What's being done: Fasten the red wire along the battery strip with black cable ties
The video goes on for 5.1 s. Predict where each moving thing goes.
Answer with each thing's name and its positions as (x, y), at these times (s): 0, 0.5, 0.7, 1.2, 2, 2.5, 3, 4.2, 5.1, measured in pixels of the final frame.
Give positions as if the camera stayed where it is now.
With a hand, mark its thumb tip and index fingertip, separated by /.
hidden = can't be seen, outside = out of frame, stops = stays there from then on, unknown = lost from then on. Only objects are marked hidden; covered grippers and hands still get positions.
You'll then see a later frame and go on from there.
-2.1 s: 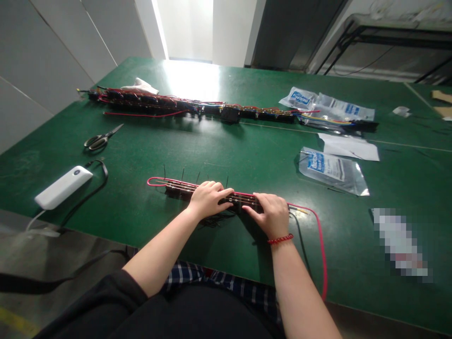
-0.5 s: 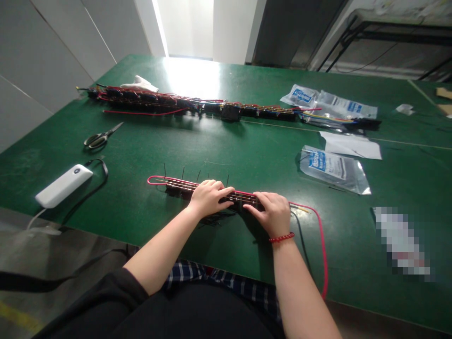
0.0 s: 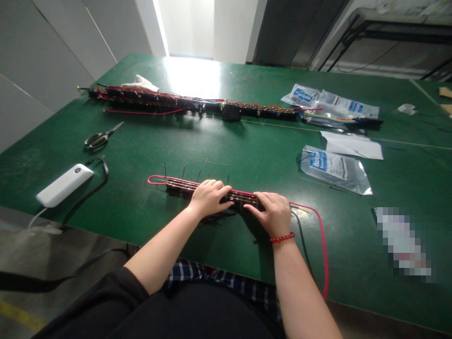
left hand: (233, 202)/(230, 189) (233, 202)/(230, 189) (233, 202)/(230, 185) (233, 202)/(226, 189) (208, 187)/(207, 187) (208, 187)/(210, 186) (189, 183)/(195, 182) (179, 178)/(185, 177) (166, 175)/(170, 174)

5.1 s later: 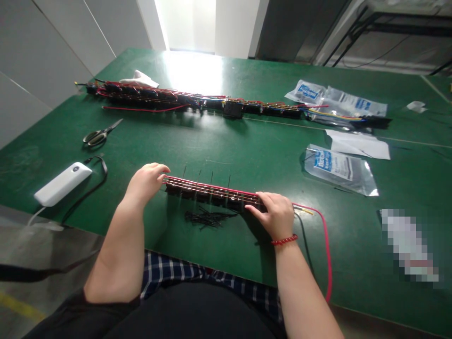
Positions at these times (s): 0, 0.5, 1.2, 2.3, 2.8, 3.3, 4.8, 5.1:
left hand: (166, 174)/(170, 174) (163, 176)/(167, 177) (164, 177)/(168, 169) (158, 189)/(161, 182) (152, 178)/(158, 181) (160, 185)/(156, 187) (208, 204)/(208, 190) (206, 201)/(206, 191)
right hand: (248, 205)/(257, 195) (248, 205)/(257, 195) (248, 205)/(257, 195) (254, 200)/(258, 196) stops

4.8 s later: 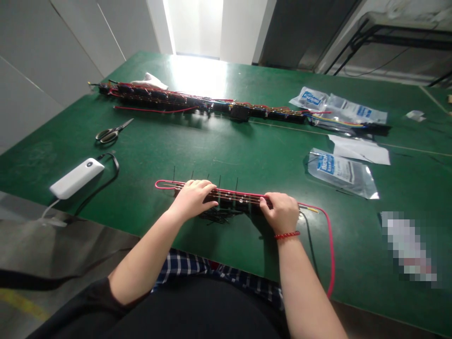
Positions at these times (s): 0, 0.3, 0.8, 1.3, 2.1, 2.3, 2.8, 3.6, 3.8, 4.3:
short black battery strip with red wire: (232, 199) (231, 199) (226, 196) (215, 192) stops
left hand: (216, 202)/(216, 188) (213, 199)/(214, 189) (206, 196)/(208, 186) (191, 190)/(194, 181) (208, 192)/(206, 176) (228, 199)/(228, 185) (234, 198)/(232, 188) stops
right hand: (261, 198)/(264, 197) (261, 198)/(264, 198) (264, 200)/(264, 197) (270, 200)/(266, 195) (257, 202)/(261, 193) stops

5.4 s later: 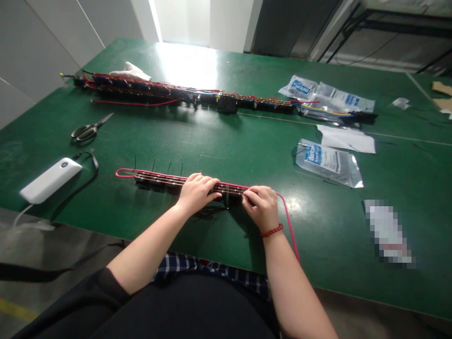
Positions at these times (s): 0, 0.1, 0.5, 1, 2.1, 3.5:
right hand: (245, 195)/(243, 196) (245, 196)/(242, 196) (244, 198)/(242, 195) (240, 196)/(243, 195) (244, 193)/(243, 194) (251, 178)/(258, 187)

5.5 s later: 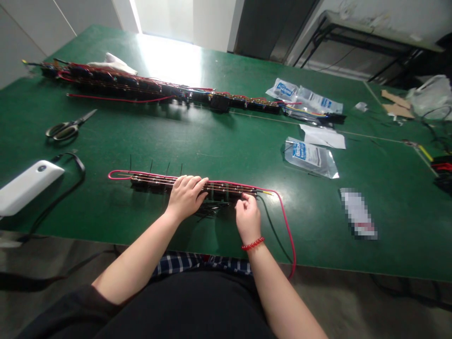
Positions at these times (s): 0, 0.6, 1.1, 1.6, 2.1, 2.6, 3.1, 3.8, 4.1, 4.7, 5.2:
right hand: (240, 200)/(240, 196) (241, 201)/(240, 203) (244, 207)/(244, 211) (245, 206)/(249, 210) (251, 205)/(250, 208) (246, 202)/(242, 201) (251, 204)/(252, 204) (241, 205)/(242, 202) (237, 204)/(239, 201) (238, 209)/(243, 216) (239, 211)/(241, 217)

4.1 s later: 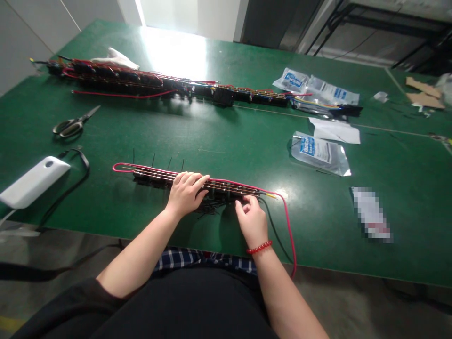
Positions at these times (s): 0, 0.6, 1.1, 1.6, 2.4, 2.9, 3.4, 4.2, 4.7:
short black battery strip with red wire: (196, 186) (195, 185) (195, 185) (196, 185) (198, 185) (201, 186) (204, 185) stops
left hand: (206, 189)/(209, 176) (206, 189)/(209, 176) (206, 189)/(210, 176) (206, 189)/(210, 175) (202, 188)/(209, 176) (196, 195)/(200, 194) (196, 197)/(194, 199) (205, 196)/(210, 197) (212, 197)/(213, 197)
right hand: (239, 201)/(241, 198) (240, 206)/(245, 213) (241, 208)/(243, 215) (232, 213)/(239, 224) (232, 189)/(234, 185) (237, 187)/(238, 185) (238, 186)/(238, 184) (229, 194)/(225, 193) (214, 203)/(214, 197)

